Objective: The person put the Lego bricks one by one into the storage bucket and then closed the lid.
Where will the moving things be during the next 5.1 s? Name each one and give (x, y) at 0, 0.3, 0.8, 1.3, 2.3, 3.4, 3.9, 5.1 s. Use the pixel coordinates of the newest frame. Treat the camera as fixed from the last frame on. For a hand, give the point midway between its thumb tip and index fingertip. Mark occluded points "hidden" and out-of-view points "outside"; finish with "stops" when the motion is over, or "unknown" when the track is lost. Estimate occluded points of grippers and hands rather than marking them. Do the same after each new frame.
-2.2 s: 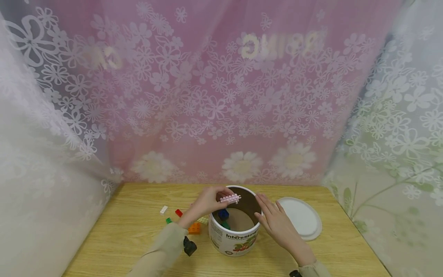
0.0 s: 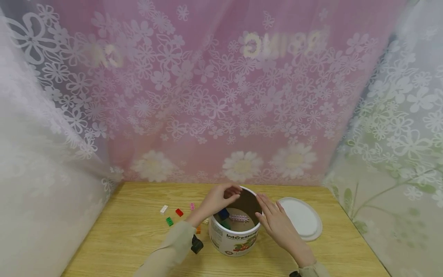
small white Lego brick: (164, 209) (164, 209) (164, 209) (164, 208) (165, 208) (169, 202) (175, 198) (208, 194)
left hand: (245, 193) (239, 190) (217, 185) (191, 187) (174, 203) (178, 202) (184, 199) (217, 195)

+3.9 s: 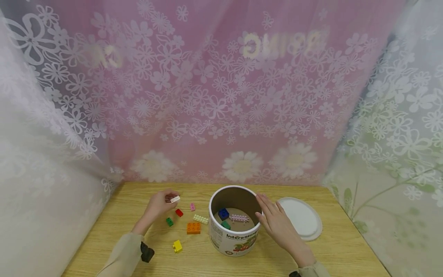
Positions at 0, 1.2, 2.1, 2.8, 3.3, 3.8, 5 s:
small white Lego brick: (175, 199) (207, 194) (235, 200) (240, 210) hidden hidden hidden
left hand: (184, 199) (217, 195) (243, 201) (247, 212) (250, 206) (245, 199) (184, 204)

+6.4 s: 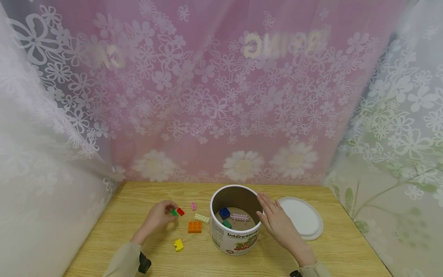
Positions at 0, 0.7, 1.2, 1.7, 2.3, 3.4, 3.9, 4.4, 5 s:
small green Lego brick: (174, 212) (189, 203) (203, 196) (220, 198) (236, 203) (231, 222) stops
left hand: (183, 213) (199, 202) (212, 197) (228, 199) (244, 205) (251, 202) (240, 191) (220, 186) (196, 194)

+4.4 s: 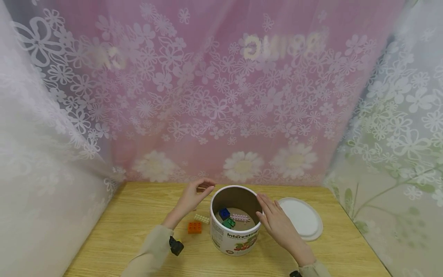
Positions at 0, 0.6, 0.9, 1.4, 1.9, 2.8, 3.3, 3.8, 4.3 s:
small red Lego brick: (181, 213) (181, 213) (181, 213) (180, 212) (181, 214) (185, 206) (192, 201) (200, 197) (216, 197)
left hand: (220, 186) (196, 195) (190, 201) (188, 209) (189, 216) (193, 206) (200, 202) (209, 198) (223, 199)

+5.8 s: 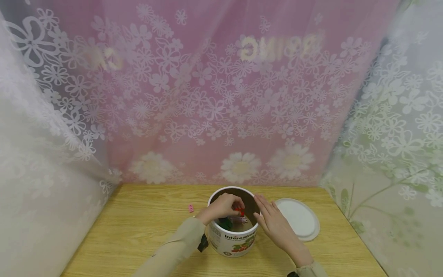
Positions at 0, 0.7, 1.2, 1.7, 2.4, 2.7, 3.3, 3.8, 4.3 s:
small red Lego brick: (240, 212) (243, 227) stops
left hand: (246, 210) (246, 200) (228, 187) (208, 187) (199, 202) (199, 206) (194, 211) (194, 207) (201, 202)

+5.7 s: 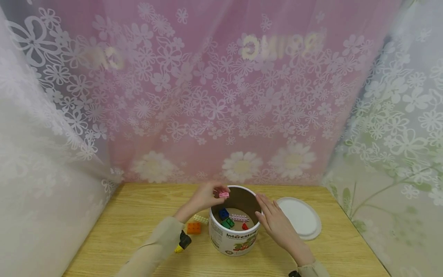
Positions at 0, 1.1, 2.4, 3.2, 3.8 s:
small pink Lego brick: (224, 195) (239, 206) (239, 224) stops
left hand: (232, 196) (247, 208) (234, 190) (203, 205) (192, 233)

